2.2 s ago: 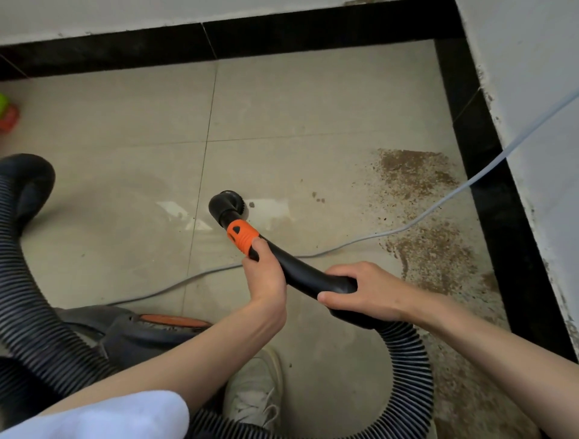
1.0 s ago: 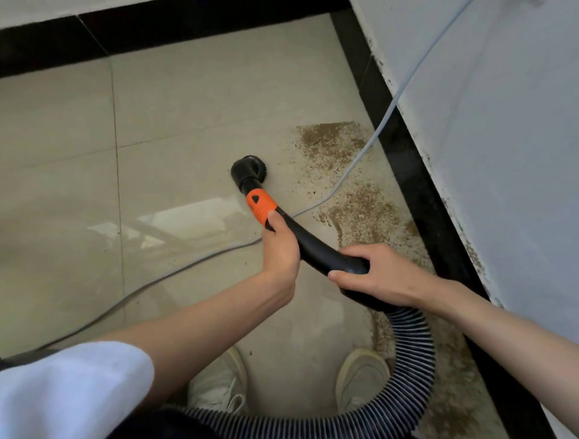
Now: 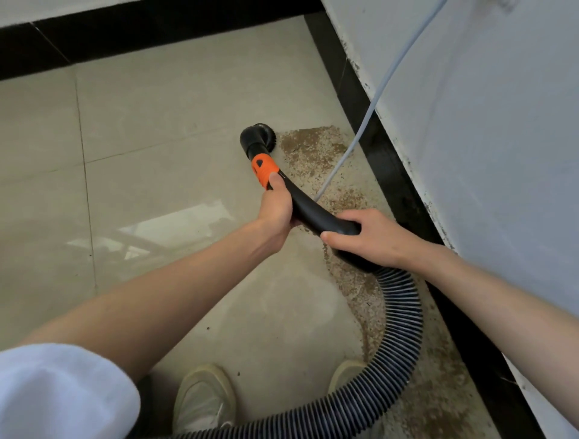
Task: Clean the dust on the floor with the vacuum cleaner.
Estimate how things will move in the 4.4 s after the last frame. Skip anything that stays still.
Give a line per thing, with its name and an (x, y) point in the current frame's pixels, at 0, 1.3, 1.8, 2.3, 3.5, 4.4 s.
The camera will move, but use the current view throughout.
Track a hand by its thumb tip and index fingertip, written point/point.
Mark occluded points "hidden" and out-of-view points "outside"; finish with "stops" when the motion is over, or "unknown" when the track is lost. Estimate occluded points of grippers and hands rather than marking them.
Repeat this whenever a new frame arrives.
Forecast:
black vacuum hose wand with orange collar and brush nozzle: (291, 192) (288, 217) (341, 194) (337, 166) (233, 181) (134, 306)
left hand: (276, 173)/(290, 186) (268, 189)/(285, 204) (331, 166)/(338, 193) (327, 139)/(339, 163) (215, 154)/(231, 170) (93, 285)/(118, 300)
right hand: (318, 235)/(326, 238) (309, 256)/(325, 260) (348, 238)/(358, 245) (342, 200)/(354, 209) (251, 213)/(257, 217) (158, 326)/(178, 331)

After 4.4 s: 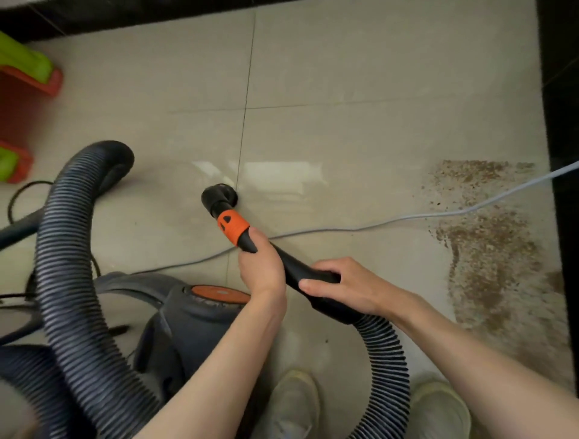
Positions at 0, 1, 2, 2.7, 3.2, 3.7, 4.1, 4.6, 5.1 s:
black vacuum hose wand with orange collar and brush nozzle: (276, 256) (322, 332) (387, 333) (394, 372) (395, 387) (404, 431) outside outside (449, 379)
left hand: (250, 227)/(258, 243) (303, 296)/(306, 305) (379, 292)/(368, 293) (393, 329)/(382, 325) (389, 342)/(381, 339) (403, 388)/(387, 379) (330, 407)/(328, 399) (398, 413)/(388, 403) (448, 332)/(436, 331)
right hand: (296, 283)/(310, 294) (343, 378)/(349, 391) (394, 381)/(400, 397) (395, 428)/outside outside outside outside outside (454, 437)/outside

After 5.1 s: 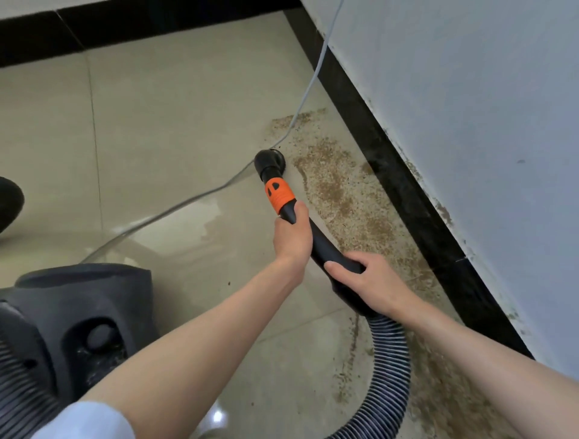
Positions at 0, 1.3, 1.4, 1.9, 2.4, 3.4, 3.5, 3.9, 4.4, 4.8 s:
black vacuum hose wand with orange collar and brush nozzle: (310, 233) (337, 150) (332, 151) (270, 190) (312, 186) (281, 191) (273, 206) (284, 236) (310, 207) (337, 198)
left hand: (297, 201)/(299, 217) (333, 122)/(333, 146) (325, 125)/(326, 147) (254, 166)/(262, 182) (299, 157)/(302, 178) (260, 160)/(265, 182) (249, 176)/(257, 196) (260, 207)/(269, 224) (292, 179)/(295, 199) (325, 168)/(324, 189)
right hand: (321, 261)/(332, 278) (339, 169)/(348, 188) (334, 172)/(344, 192) (284, 213)/(306, 223) (326, 207)/(336, 225) (291, 215)/(304, 231) (287, 229)/(299, 243) (302, 261)/(317, 274) (324, 232)/(335, 246) (342, 226)/(356, 248)

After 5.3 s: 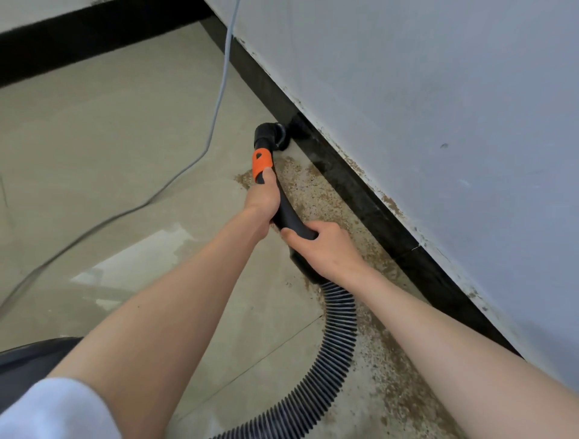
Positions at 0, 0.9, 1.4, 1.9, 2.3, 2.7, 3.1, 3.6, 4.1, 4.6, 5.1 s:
black vacuum hose wand with orange collar and brush nozzle: (280, 199) (240, 257) (283, 227) (299, 217) (260, 235) (259, 279) (287, 280) (309, 246) (302, 258) (294, 282) (328, 268)
left hand: (266, 167)/(273, 190) (220, 220)/(232, 237) (269, 193)/(275, 209) (288, 180)/(291, 199) (244, 200)/(252, 214) (243, 239)/(251, 252) (270, 243)/(276, 257) (298, 212)/(301, 232) (291, 220)/(293, 235) (283, 239)/(286, 255) (319, 226)/(317, 246)
right hand: (279, 227)/(294, 248) (249, 289)/(273, 312) (293, 256)/(313, 278) (301, 246)/(322, 270) (264, 264)/(284, 286) (267, 319)/(292, 340) (297, 323)/(313, 337) (315, 286)/(336, 314) (307, 298)/(327, 324) (302, 326)/(329, 360) (329, 312)/(350, 339)

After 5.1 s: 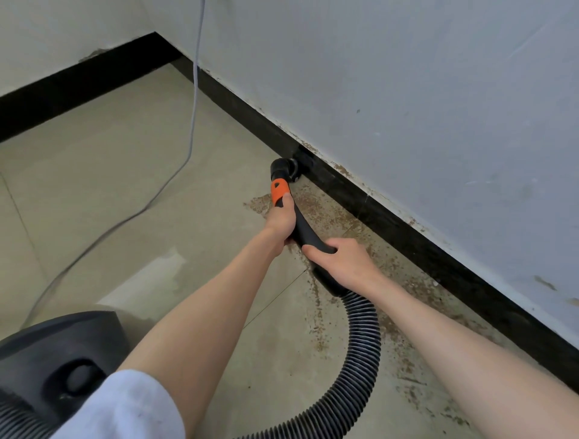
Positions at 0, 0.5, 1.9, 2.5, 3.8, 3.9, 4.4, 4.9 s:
black vacuum hose wand with orange collar and brush nozzle: (298, 220) (246, 247) (262, 251) (311, 262) (296, 191) (308, 200) (361, 264) (303, 319)
left hand: (287, 192)/(290, 213) (229, 221)/(236, 237) (248, 223)/(252, 238) (298, 234)/(305, 250) (284, 161)/(288, 182) (294, 170)/(298, 190) (348, 232)/(340, 248) (285, 283)/(284, 289)
right hand: (300, 245)/(321, 265) (255, 273)/(278, 288) (274, 277)/(293, 295) (325, 296)/(341, 311) (309, 214)/(324, 214) (321, 228)/(335, 233) (377, 311)/(396, 326) (325, 372)/(349, 385)

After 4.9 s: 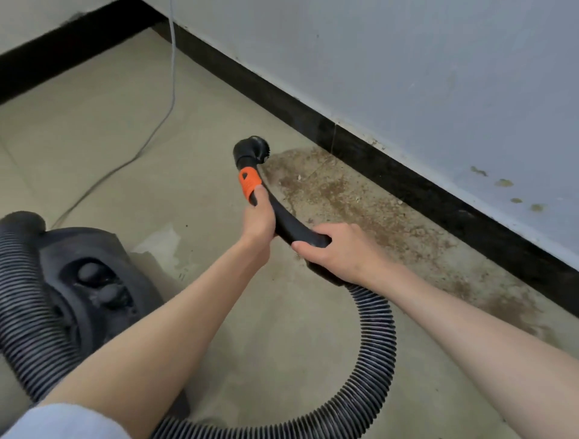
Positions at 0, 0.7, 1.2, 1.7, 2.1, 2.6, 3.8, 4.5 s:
black vacuum hose wand with orange collar and brush nozzle: (276, 212) (253, 223) (308, 193) (267, 197) (261, 231) (311, 214) (288, 248) (349, 235)
left hand: (260, 186)/(263, 202) (233, 198)/(241, 216) (298, 167)/(300, 186) (255, 169)/(260, 186) (251, 202)/(254, 216) (304, 184)/(305, 205) (276, 215)/(280, 232) (343, 204)/(341, 225)
right hand: (292, 241)/(313, 254) (265, 243)/(284, 256) (311, 214)/(331, 234) (271, 217)/(288, 236) (270, 257)/(291, 271) (314, 238)/(333, 257) (297, 274)/(317, 289) (349, 263)/(365, 287)

